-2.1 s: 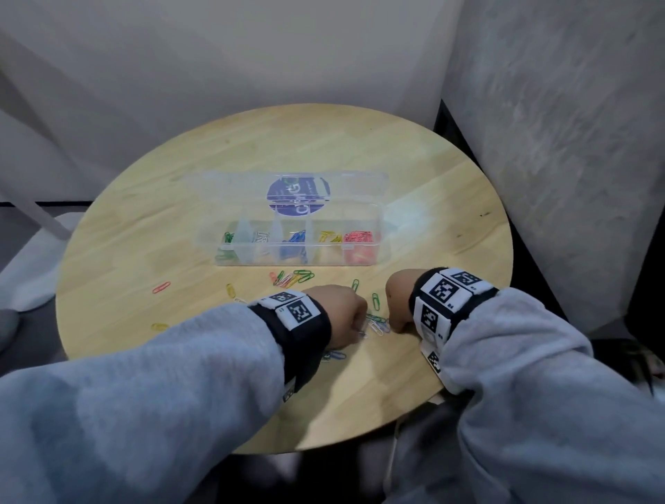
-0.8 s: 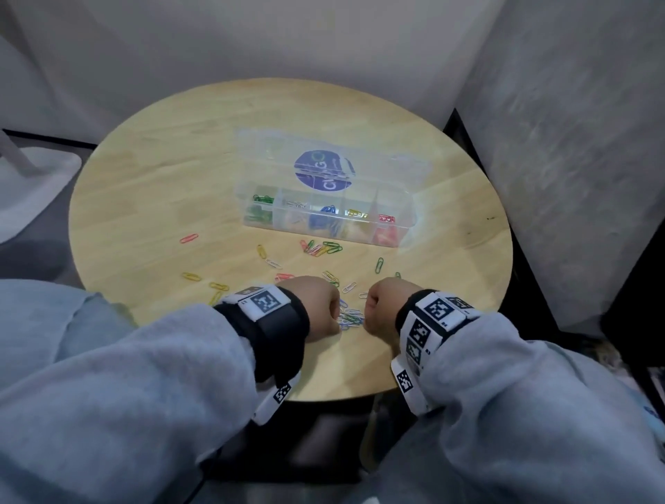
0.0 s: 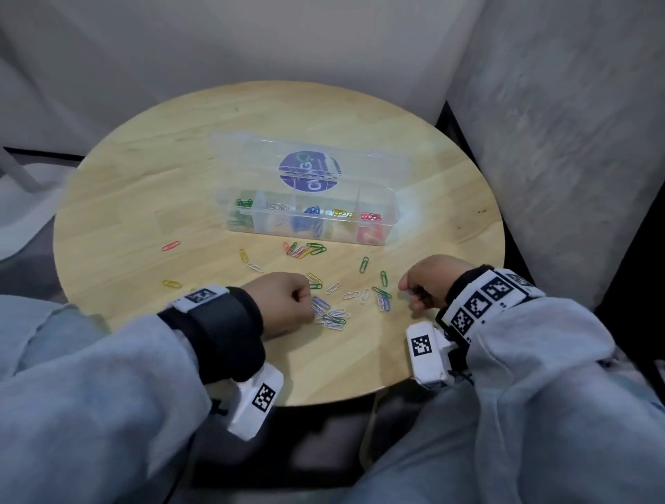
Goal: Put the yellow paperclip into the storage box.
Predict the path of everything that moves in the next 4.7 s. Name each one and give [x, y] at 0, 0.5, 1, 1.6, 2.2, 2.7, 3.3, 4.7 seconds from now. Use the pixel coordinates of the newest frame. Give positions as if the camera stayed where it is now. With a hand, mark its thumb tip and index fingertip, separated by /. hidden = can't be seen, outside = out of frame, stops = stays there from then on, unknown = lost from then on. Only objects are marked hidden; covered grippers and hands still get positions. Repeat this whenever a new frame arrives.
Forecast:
left hand: [305, 313]/[303, 310] [241, 262]/[262, 249] [276, 327]/[275, 320] [275, 323]/[275, 325] [238, 246]/[230, 239] [267, 306]/[272, 300] [264, 308]/[269, 303] [269, 289]/[274, 285]
right hand: [416, 286]/[405, 291] [387, 283]/[392, 286] [383, 303]/[401, 303] [370, 286]/[380, 288] [336, 260]/[323, 268] [321, 301]/[320, 300] [332, 256]/[341, 251] [330, 251]/[322, 256]

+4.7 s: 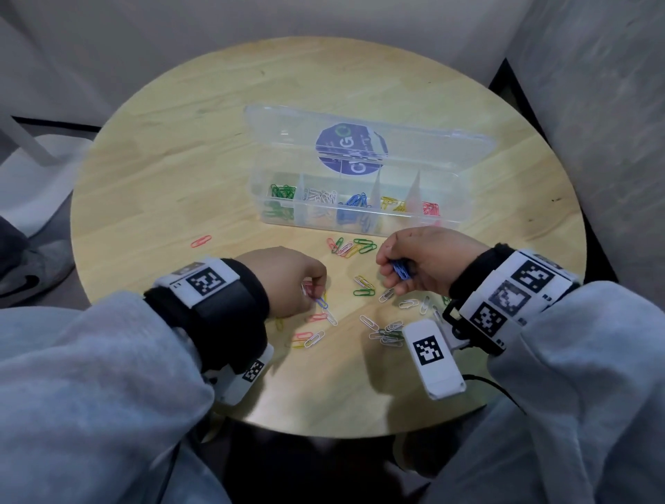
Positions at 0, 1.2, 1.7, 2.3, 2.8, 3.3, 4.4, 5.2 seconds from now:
bunch of blue paperclips: [401, 269] [382, 242] [357, 201] stops
bunch of blue paperclips: hidden [266, 238] [297, 223] hidden hidden hidden hidden hidden
left hand: [316, 296]/[320, 290] [292, 223]/[285, 223] [317, 206]/[311, 208] [398, 174]/[398, 171] [397, 342]/[397, 311] [364, 318]/[369, 321] [341, 320]/[354, 320] [335, 238]/[359, 235]
right hand: [388, 253]/[382, 262] [393, 246]/[364, 230] [404, 191]/[381, 158] [460, 263]/[447, 261] [467, 322]/[420, 290] [430, 316]/[425, 313] [419, 302]/[428, 298] [404, 336]/[389, 287]

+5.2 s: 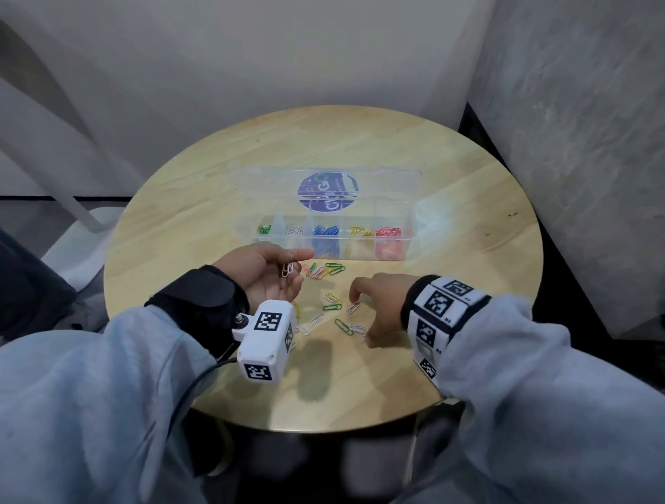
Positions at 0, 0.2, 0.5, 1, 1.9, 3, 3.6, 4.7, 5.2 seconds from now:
bunch of white paperclips: [288, 270] [287, 277] hidden hidden hidden [275, 285] hidden [250, 273] hidden
bunch of white paperclips: hidden hidden hidden hidden [377, 259] hidden hidden [391, 268] hidden
left hand: [295, 260]/[313, 255] [305, 263]/[315, 271] [310, 316]/[308, 311] [315, 330]/[313, 325] [298, 323]/[308, 317] [305, 274]/[296, 278] [292, 346]/[287, 339] [273, 257]/[273, 260] [282, 301]/[269, 305]
right hand: [365, 341]/[353, 301] [361, 340]/[353, 305] [361, 325]/[363, 315] [359, 326]/[359, 318] [372, 255]/[370, 248] [376, 298]/[379, 293] [380, 323]/[378, 321] [369, 249]/[374, 258] [361, 307]/[369, 306]

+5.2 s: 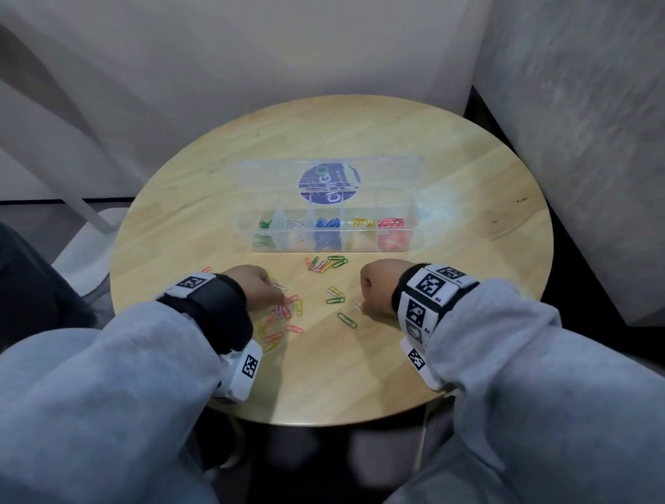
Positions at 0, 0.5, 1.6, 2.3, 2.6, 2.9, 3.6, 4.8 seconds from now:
bunch of white paperclips: hidden hidden [193, 246] hidden hidden hidden hidden [251, 258]
bunch of white paperclips: hidden hidden [335, 261] hidden hidden hidden [367, 283] hidden
left hand: [285, 296]/[271, 299] [291, 302]/[281, 303] [193, 223]/[185, 230] [264, 289]/[275, 288] [265, 306]/[268, 308] [271, 279]/[256, 277] [264, 271]/[251, 269] [247, 242]/[251, 236]
right hand: [364, 299]/[372, 298] [357, 306]/[361, 296] [329, 256]/[309, 246] [323, 271]/[311, 263] [332, 272]/[321, 272] [325, 279]/[328, 280] [351, 273]/[351, 273] [334, 297]/[336, 291]

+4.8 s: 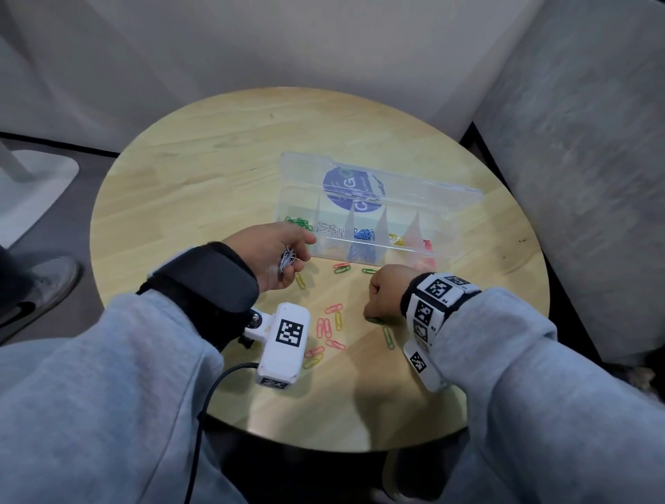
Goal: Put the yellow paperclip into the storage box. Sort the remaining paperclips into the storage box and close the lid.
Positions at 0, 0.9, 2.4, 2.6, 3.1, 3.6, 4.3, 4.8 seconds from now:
red paperclip: [222, 266] [222, 266] [222, 266] [222, 266] [236, 284] hidden hidden hidden
bunch of white paperclips: [286, 260] [287, 236] [330, 230] stops
left hand: [303, 247]/[313, 242] [284, 194]/[306, 218] [233, 240]/[239, 232] [216, 262]/[210, 248] [228, 279]/[228, 284] [239, 280]/[242, 282] [255, 271]/[262, 274] [307, 323]/[294, 317]
right hand: [375, 314]/[376, 308] [383, 262]/[372, 257] [368, 269]/[356, 268] [334, 288]/[320, 281] [325, 327]/[289, 308] [328, 330]/[312, 322] [327, 324]/[317, 321] [336, 327]/[335, 331]

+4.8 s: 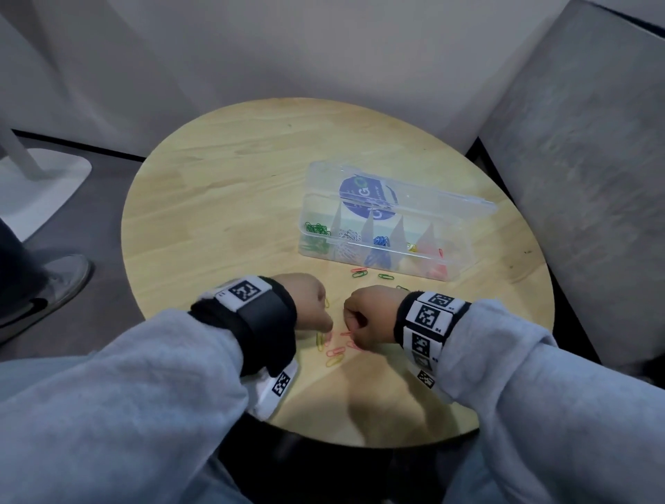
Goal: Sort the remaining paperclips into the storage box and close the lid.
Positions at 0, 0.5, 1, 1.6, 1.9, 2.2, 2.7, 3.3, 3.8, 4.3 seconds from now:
bunch of red paperclips: hidden [418, 294] [411, 304] [405, 307] hidden hidden hidden hidden hidden [469, 288]
left hand: [330, 323]/[318, 317] [339, 343]/[324, 332] [339, 345]/[326, 333] [343, 344]/[333, 341] [344, 343]/[338, 343] [341, 327]/[336, 329] [347, 312]/[337, 310] [343, 339]/[341, 339] [349, 291]/[353, 282] [373, 346]/[376, 336]
right hand: [356, 328]/[356, 332] [415, 300]/[415, 293] [407, 292]/[415, 291] [401, 309]/[408, 310] [423, 300]/[428, 301] [434, 296]/[436, 299] [403, 316]/[395, 307] [408, 317]/[415, 311] [455, 296]/[462, 296] [464, 277]/[452, 273]

